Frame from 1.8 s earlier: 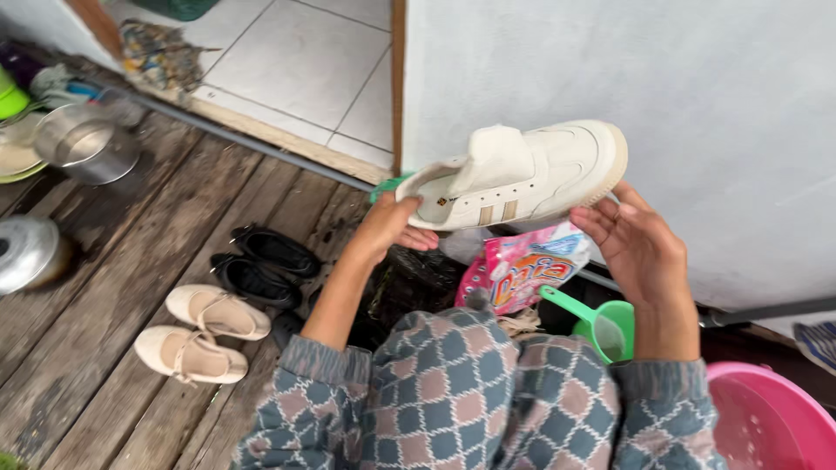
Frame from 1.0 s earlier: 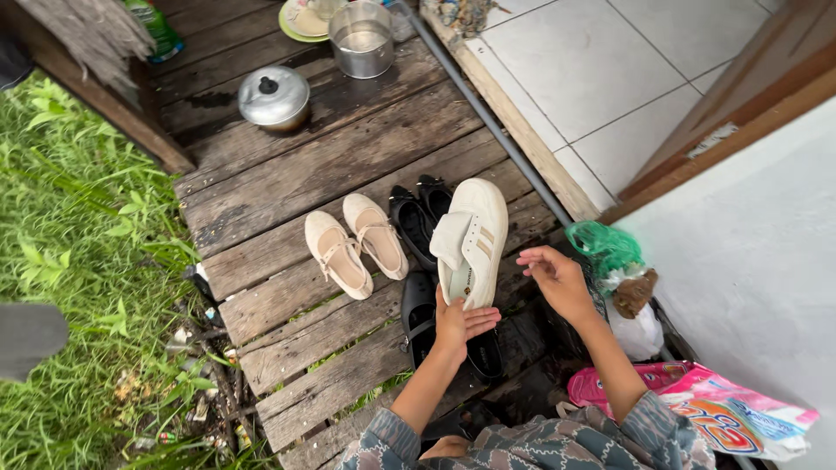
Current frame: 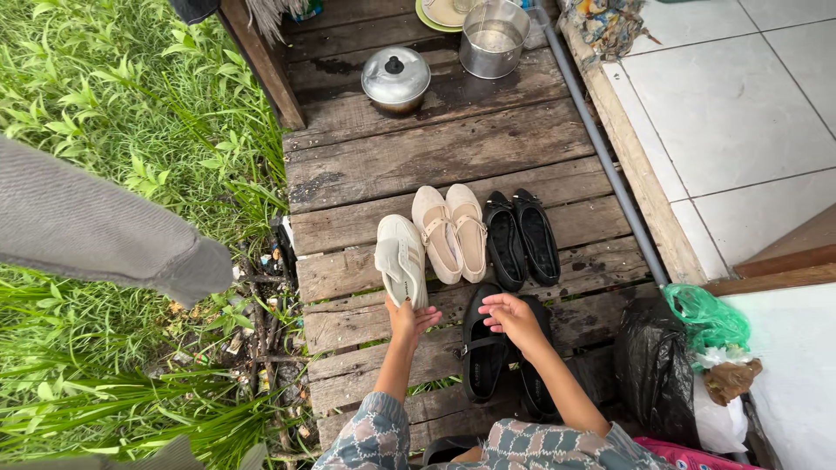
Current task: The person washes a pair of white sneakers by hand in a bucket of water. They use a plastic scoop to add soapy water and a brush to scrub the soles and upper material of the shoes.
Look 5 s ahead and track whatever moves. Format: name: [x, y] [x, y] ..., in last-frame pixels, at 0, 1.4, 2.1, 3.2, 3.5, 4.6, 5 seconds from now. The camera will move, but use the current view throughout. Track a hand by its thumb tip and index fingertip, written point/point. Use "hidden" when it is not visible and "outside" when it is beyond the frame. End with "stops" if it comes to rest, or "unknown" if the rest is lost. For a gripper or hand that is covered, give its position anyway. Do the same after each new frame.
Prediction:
white sneaker with beige stripes: hidden [572, 434] outside outside outside outside outside
left hand: [409, 302]/[395, 287] [708, 469]/[693, 457] [559, 452]/[578, 444] outside outside outside outside
right hand: [493, 307]/[485, 302] outside outside outside outside outside outside

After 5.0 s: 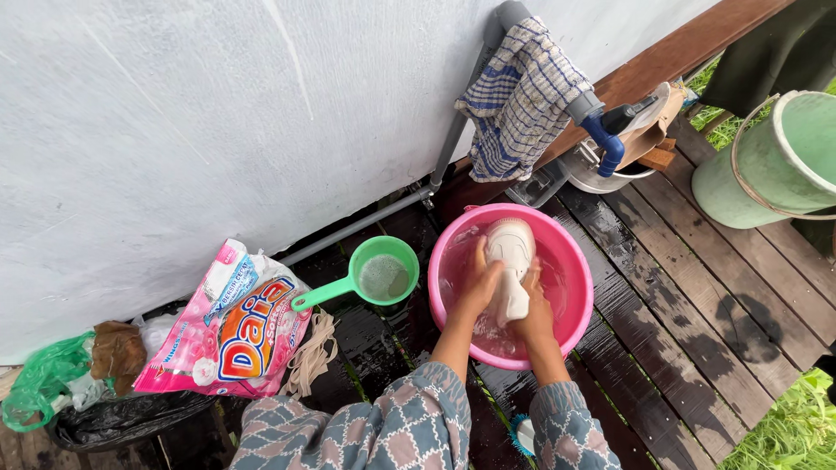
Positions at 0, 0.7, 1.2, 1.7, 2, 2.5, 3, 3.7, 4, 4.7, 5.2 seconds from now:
left hand: [503, 269]/[486, 249] [513, 263]/[490, 255] [508, 253]/[499, 254] [516, 258]/[503, 238] [507, 253]/[508, 247] [504, 252]/[500, 247] [518, 252]/[485, 231] [504, 231]/[497, 224] [514, 251]/[508, 220] [509, 233]/[503, 222] [498, 223]/[492, 221]
right hand: [504, 311]/[540, 259] [511, 287]/[529, 281] [506, 290]/[525, 283] [505, 289]/[526, 282] [505, 290]/[525, 282] [508, 287]/[525, 283] [506, 290]/[526, 281] [500, 290]/[517, 281] stops

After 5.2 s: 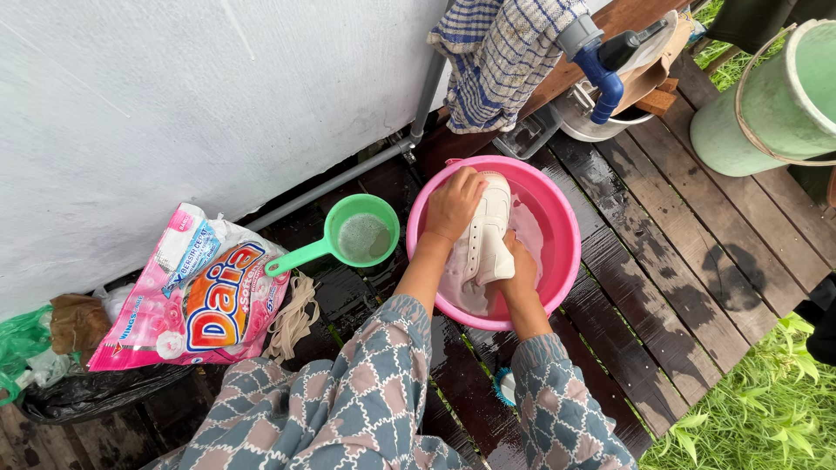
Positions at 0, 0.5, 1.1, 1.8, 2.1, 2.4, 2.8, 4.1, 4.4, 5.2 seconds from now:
left hand: [483, 181]/[477, 180] [482, 192]/[484, 184] [488, 194]/[484, 188] [481, 196]/[480, 185] [477, 186]/[473, 178] [493, 199]/[495, 187] [482, 195]/[487, 188] [448, 182]/[449, 183] [363, 183]/[356, 181] [460, 266]/[449, 262]

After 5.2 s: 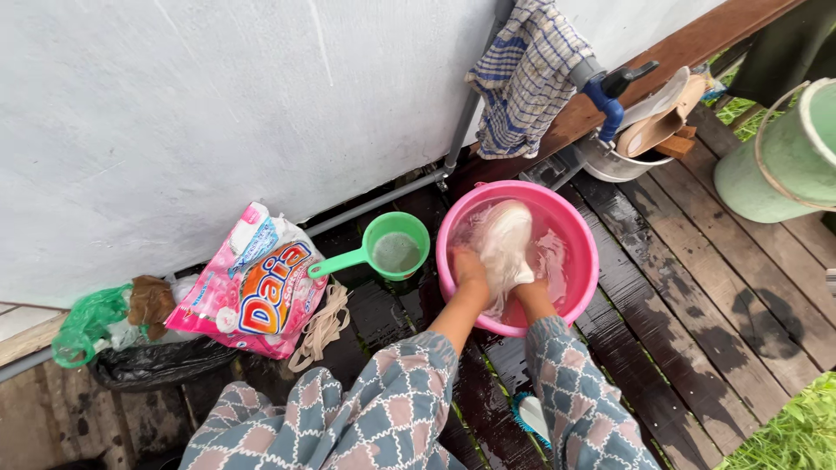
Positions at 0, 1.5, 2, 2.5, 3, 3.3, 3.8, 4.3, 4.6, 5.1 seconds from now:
white sneaker with beige stripes: [503, 248] [512, 249] [513, 242] [508, 244] [509, 251] [516, 250] [517, 246] [538, 263] [522, 248] [517, 239]
left hand: [482, 283]/[472, 279] [489, 270]/[476, 253] [515, 296]/[504, 242] [508, 273]/[500, 258] [464, 227]/[487, 237] [521, 264]/[504, 278] [492, 279]/[486, 274] [511, 278]/[519, 261] [500, 277]/[500, 256] [495, 265]/[489, 258]
right hand: [506, 282]/[515, 260] [512, 284]/[521, 271] [514, 245]/[538, 237] [501, 236]/[508, 224] [514, 259]/[507, 233] [545, 232]/[537, 232] [515, 221]/[539, 221] [537, 255]/[569, 225] [520, 230]/[549, 208] [512, 225]/[533, 197]

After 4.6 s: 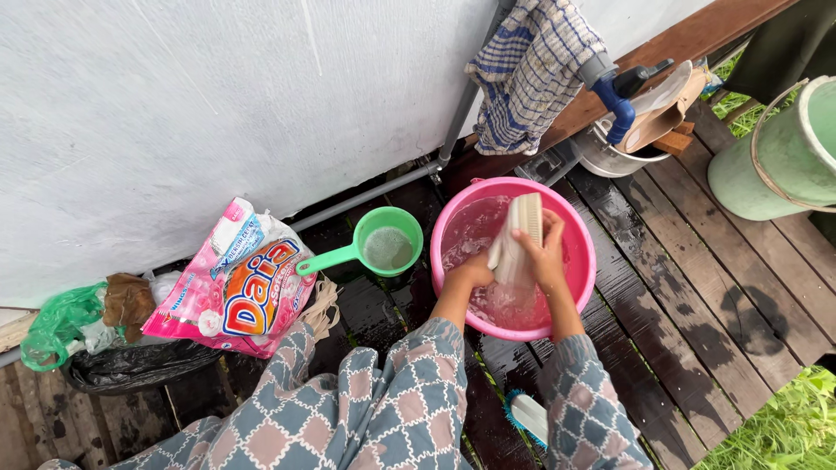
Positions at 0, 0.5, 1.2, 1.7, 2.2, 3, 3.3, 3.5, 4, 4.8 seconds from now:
white sneaker with beige stripes: [517, 248] [513, 240] [518, 245] [508, 255] [506, 254] [506, 253] [510, 247] [512, 245] [504, 242] [535, 235]
left hand: [493, 277]/[493, 255] [489, 266]/[483, 257] [485, 260]/[484, 255] [483, 261]/[481, 255] [483, 262]/[481, 255] [482, 264]/[473, 258] [484, 261]/[478, 261] [484, 257]/[478, 255] [479, 259]/[471, 250] [485, 253]/[464, 238]
right hand: [517, 232]/[546, 209] [510, 228]/[531, 199] [527, 220]/[535, 203] [510, 220]/[520, 210] [504, 222]/[519, 214] [503, 219]/[521, 210] [507, 221]/[527, 206] [516, 219]/[532, 205] [499, 229]/[524, 202] [513, 243]/[568, 191]

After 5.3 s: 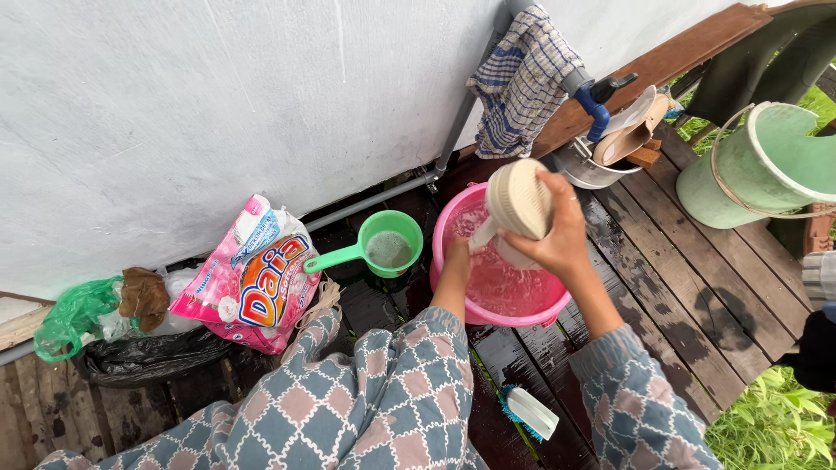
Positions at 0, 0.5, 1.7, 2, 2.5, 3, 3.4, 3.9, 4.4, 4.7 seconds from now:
white sneaker with beige stripes: [517, 211] [508, 250] [510, 242] [515, 245] [513, 242] stops
left hand: [467, 229]/[484, 230] [472, 238]/[477, 247] [467, 237]/[465, 235] [486, 253]/[474, 245] [506, 247]/[505, 244] [508, 258]/[493, 241] [502, 263]/[486, 243] [513, 265]/[489, 253] [490, 271]/[477, 254] [497, 273]/[485, 259]
right hand: [504, 231]/[543, 170] [512, 234]/[518, 224] [468, 265]/[528, 240] [500, 275]/[539, 246] [512, 264]/[535, 244] [513, 265]/[529, 252] [500, 260]/[531, 255] [510, 265]/[533, 255] [505, 275]/[516, 254] [509, 275]/[525, 255]

